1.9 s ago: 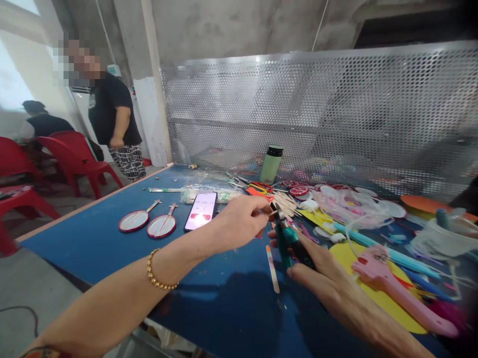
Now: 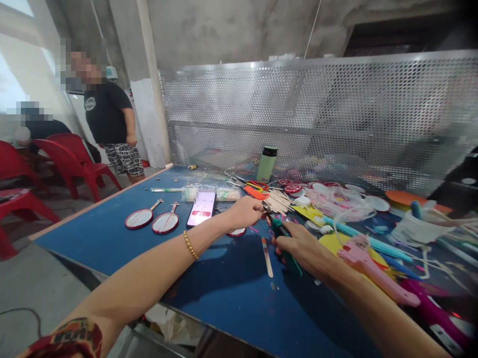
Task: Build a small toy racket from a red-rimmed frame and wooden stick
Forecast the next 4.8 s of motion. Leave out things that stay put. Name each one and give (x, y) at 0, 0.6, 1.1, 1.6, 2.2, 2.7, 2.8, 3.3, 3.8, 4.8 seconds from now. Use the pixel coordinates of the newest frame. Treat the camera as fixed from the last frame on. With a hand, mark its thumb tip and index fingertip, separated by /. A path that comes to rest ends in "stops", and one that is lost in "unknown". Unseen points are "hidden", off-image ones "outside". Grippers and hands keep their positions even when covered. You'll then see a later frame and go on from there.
green-handled cutting pliers: (277, 229) (273, 226) (273, 225) (274, 226) (278, 223) (272, 221) (273, 221) (289, 228) (307, 213) (293, 212)
thin wooden stick in plastic wrapper: (259, 204) (258, 205) (257, 205) (256, 206) (254, 203) (246, 200) (248, 201) (253, 200) (226, 215) (266, 221)
left hand: (268, 216)/(264, 219) (267, 221)/(264, 218) (267, 216)/(264, 211) (266, 218)/(263, 212) (261, 214)/(257, 209) (250, 207)/(243, 212) (253, 209)/(247, 213) (266, 216)/(262, 217) (258, 209)/(264, 211) (262, 224)/(265, 227)
right hand: (277, 244)/(276, 242) (261, 231)/(267, 241) (265, 235)/(267, 239) (263, 232)/(268, 240) (275, 240)/(273, 234) (280, 230)/(266, 223) (285, 231)/(264, 222) (307, 239)/(269, 227) (307, 220)/(295, 207) (283, 219)/(282, 215)

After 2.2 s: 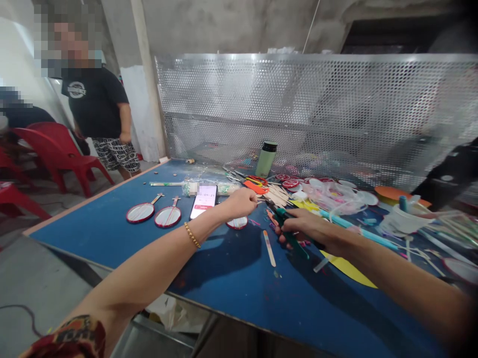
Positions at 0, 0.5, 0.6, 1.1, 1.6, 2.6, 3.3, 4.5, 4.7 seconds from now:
green-handled cutting pliers: (282, 217) (277, 215) (279, 215) (295, 221) (311, 207) (297, 206) (285, 214) (279, 219) (279, 219)
thin wooden stick in plastic wrapper: (257, 198) (250, 194) (252, 195) (258, 195) (231, 209) (272, 214) (263, 194) (263, 200) (262, 200)
left hand: (264, 208)/(260, 203) (254, 201)/(248, 206) (257, 203)/(252, 207) (270, 210)/(266, 211) (262, 203)/(267, 205) (268, 218)/(270, 220) (264, 200)/(274, 195) (261, 207)/(265, 211) (260, 207)/(264, 212)
right hand: (279, 233)/(277, 227) (286, 223)/(272, 217) (292, 224)/(270, 216) (313, 231)/(275, 221) (311, 214)/(299, 202) (289, 212)/(286, 209) (278, 224)/(274, 207) (272, 225)/(268, 218) (273, 225)/(268, 220)

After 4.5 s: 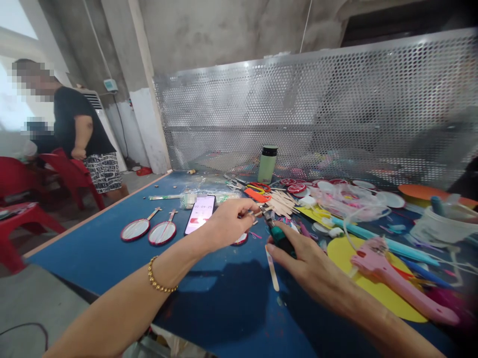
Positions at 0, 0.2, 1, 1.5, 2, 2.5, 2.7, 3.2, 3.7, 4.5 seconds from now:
green-handled cutting pliers: (276, 232) (276, 232) (273, 231) (272, 228) (270, 227) (272, 229) (278, 229) (277, 206) (276, 204) (284, 201)
thin wooden stick in plastic wrapper: (255, 211) (255, 211) (253, 212) (255, 212) (252, 213) (255, 211) (246, 209) (258, 217) (258, 209) (218, 241)
left hand: (254, 219)/(259, 224) (253, 219)/(257, 225) (250, 222)/(256, 228) (263, 218)/(256, 222) (261, 219)/(256, 216) (256, 218)/(251, 217) (250, 217)/(246, 212) (251, 220)/(265, 221) (250, 219)/(263, 213) (266, 220)/(269, 223)
right hand: (267, 241)/(265, 231) (268, 241)/(264, 233) (271, 243)/(272, 246) (272, 243)/(272, 244) (257, 235)/(265, 243) (274, 248)/(267, 238) (285, 247)/(275, 239) (270, 219)/(270, 212) (268, 213)/(266, 200) (277, 207)/(276, 193)

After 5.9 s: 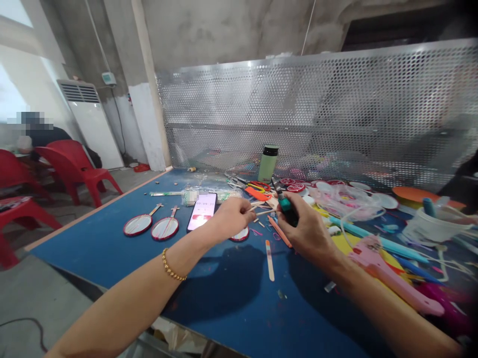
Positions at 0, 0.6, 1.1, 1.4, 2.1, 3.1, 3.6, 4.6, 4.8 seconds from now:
green-handled cutting pliers: (285, 204) (274, 254) (285, 228) (285, 227) (285, 226) (283, 228) (283, 228) (273, 229) (273, 228)
thin wooden stick in plastic wrapper: (254, 207) (246, 200) (253, 204) (255, 209) (260, 209) (264, 212) (264, 212) (255, 216) (254, 216)
left hand: (253, 216)/(250, 225) (240, 202)/(238, 208) (254, 207)/(246, 217) (260, 211)/(257, 225) (264, 215)/(257, 228) (270, 215)/(270, 225) (271, 216)/(263, 229) (253, 219)/(247, 227) (252, 219)/(250, 229)
right hand: (277, 212)/(274, 198) (269, 268)/(262, 262) (277, 236)/(274, 235) (276, 235)/(275, 235) (277, 235)/(274, 234) (280, 236)/(274, 217) (280, 238)/(271, 227) (269, 238)/(270, 241) unknown

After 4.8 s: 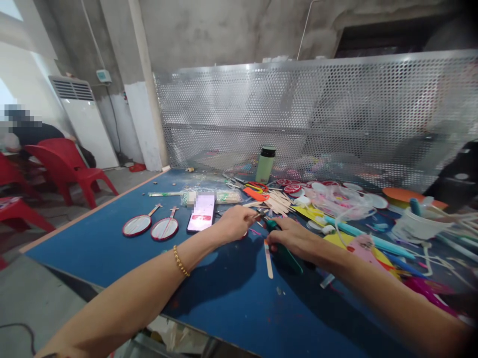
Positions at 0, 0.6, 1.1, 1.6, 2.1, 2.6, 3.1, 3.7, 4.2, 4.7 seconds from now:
green-handled cutting pliers: (272, 228) (272, 227) (273, 228) (274, 226) (274, 225) (273, 226) (274, 229) (290, 217) (286, 231) (284, 234)
thin wooden stick in plastic wrapper: (254, 216) (257, 215) (256, 215) (256, 208) (254, 207) (256, 210) (252, 210) (195, 171) (196, 178) hidden
left hand: (252, 219)/(250, 229) (257, 217)/(253, 226) (262, 223)/(254, 224) (257, 214)/(257, 223) (258, 213)/(258, 222) (256, 215)/(257, 222) (254, 215)/(257, 221) (233, 179)/(233, 178) (232, 188)/(232, 184) (236, 189)/(236, 185)

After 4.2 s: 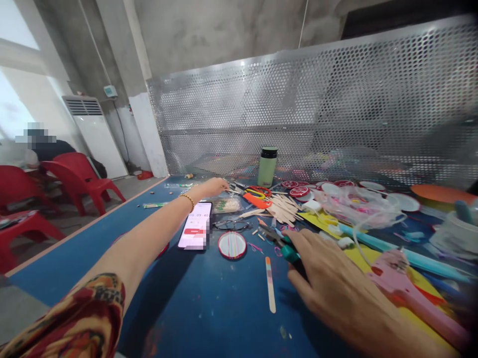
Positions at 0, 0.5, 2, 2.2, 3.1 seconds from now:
green-handled cutting pliers: (288, 250) (286, 253) (302, 241) (309, 237) (293, 242)
thin bare wooden stick: hidden hidden (241, 185) (263, 196) (267, 216)
left hand: (230, 194)/(230, 190) (235, 195)/(234, 191) (247, 188)/(245, 185) (259, 204)/(264, 205) (272, 228)/(281, 232)
right hand: (296, 262)/(283, 243) (295, 265)/(282, 241) (303, 247)/(298, 241) (301, 243)/(298, 249) (292, 252)/(284, 253)

